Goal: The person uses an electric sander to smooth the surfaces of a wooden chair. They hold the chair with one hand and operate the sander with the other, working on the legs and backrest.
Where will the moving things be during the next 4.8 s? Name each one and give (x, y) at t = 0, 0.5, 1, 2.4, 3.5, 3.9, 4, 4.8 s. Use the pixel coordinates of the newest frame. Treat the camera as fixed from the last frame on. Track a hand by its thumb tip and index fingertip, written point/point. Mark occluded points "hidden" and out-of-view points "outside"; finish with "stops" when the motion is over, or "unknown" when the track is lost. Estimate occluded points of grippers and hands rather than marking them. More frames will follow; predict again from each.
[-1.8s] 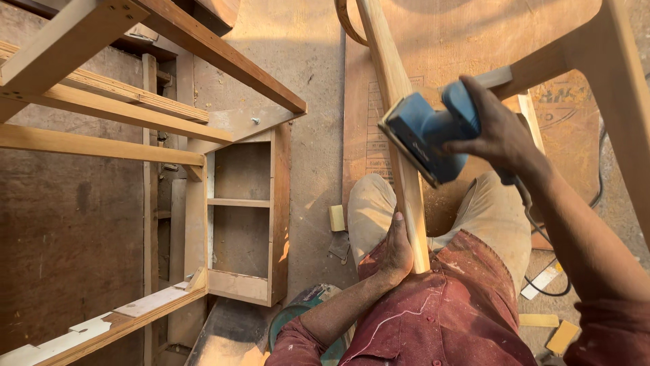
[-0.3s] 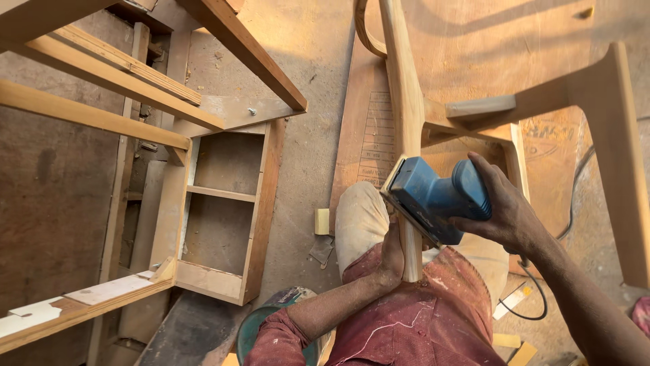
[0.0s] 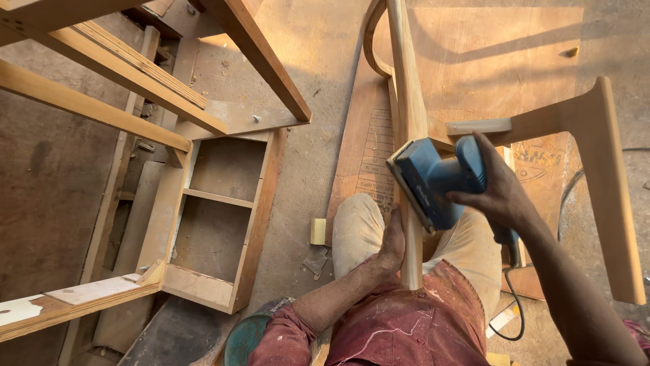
blue electric sander: (441, 181) (451, 144) (443, 89) (449, 118) (408, 148) (413, 95) (410, 76) (400, 62)
light wooden chair frame with curved backrest: (414, 137) (413, 173) (413, 152) (421, 166) (422, 178) (419, 156) (418, 146) (419, 146)
left hand: (395, 205)/(421, 219) (400, 197)/(420, 205) (402, 181)/(407, 192) (406, 178)/(414, 193) (410, 204)/(426, 204) (440, 224)/(436, 218) stops
right hand: (450, 198)/(479, 130) (456, 149)/(489, 89) (444, 95)/(479, 33) (452, 126)/(485, 62) (423, 161)/(412, 90) (431, 111)/(415, 45) (428, 90)/(411, 23) (408, 74)/(373, 28)

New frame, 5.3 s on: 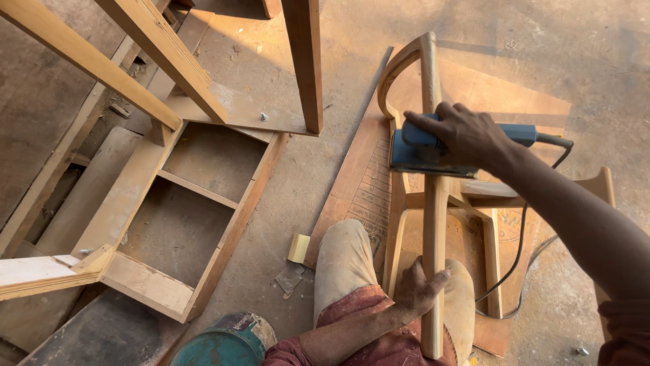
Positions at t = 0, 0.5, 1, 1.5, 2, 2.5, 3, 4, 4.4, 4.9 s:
blue electric sander: (435, 147) (429, 71) (441, 117) (450, 138) (454, 95) (467, 131) (471, 158) (468, 168) (466, 149) (463, 156)
light wooden chair frame with curved backrest: (436, 198) (438, 180) (438, 189) (439, 192) (430, 180) (438, 195) (425, 206) (423, 213) (427, 198) (423, 208)
left hand: (447, 273)/(436, 265) (451, 277)/(438, 267) (451, 272)/(432, 247) (446, 273)/(427, 239) (441, 273)/(411, 240) (455, 269)/(423, 244) (420, 184)/(410, 188) (417, 181)/(417, 192) (420, 183)/(420, 196) (409, 181)/(412, 192)
right hand: (431, 156)/(408, 116) (432, 86)/(419, 24) (448, 131)/(436, 72) (456, 160)/(462, 104) (461, 108)/(482, 62) (475, 139)/(502, 91) (474, 162)/(513, 114) (471, 169)/(511, 131) (470, 148)/(507, 110) (467, 156)/(506, 115)

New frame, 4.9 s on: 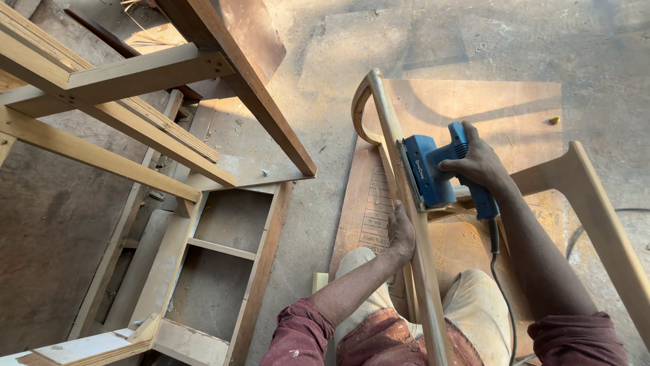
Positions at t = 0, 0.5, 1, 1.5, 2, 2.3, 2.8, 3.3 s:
blue electric sander: (439, 168) (456, 220) (467, 228) (438, 174) (394, 108) (376, 84) (393, 106) (422, 136)
light wooden chair frame with curved backrest: (418, 224) (437, 256) (439, 249) (436, 234) (426, 213) (419, 206) (426, 213) (435, 216)
left hand: (396, 201)/(407, 209) (415, 244)/(442, 240) (334, 133)/(332, 135) (345, 115)/(352, 121) (344, 114)/(354, 121) (343, 113)/(354, 121) (345, 114)/(353, 120) (332, 114)/(341, 110)
right hand: (440, 168)/(468, 122) (464, 220)/(478, 165) (478, 237)/(488, 179) (440, 177)/(455, 128) (399, 106)/(410, 61) (379, 79)/(389, 36) (399, 104)/(410, 61) (426, 138)/(438, 94)

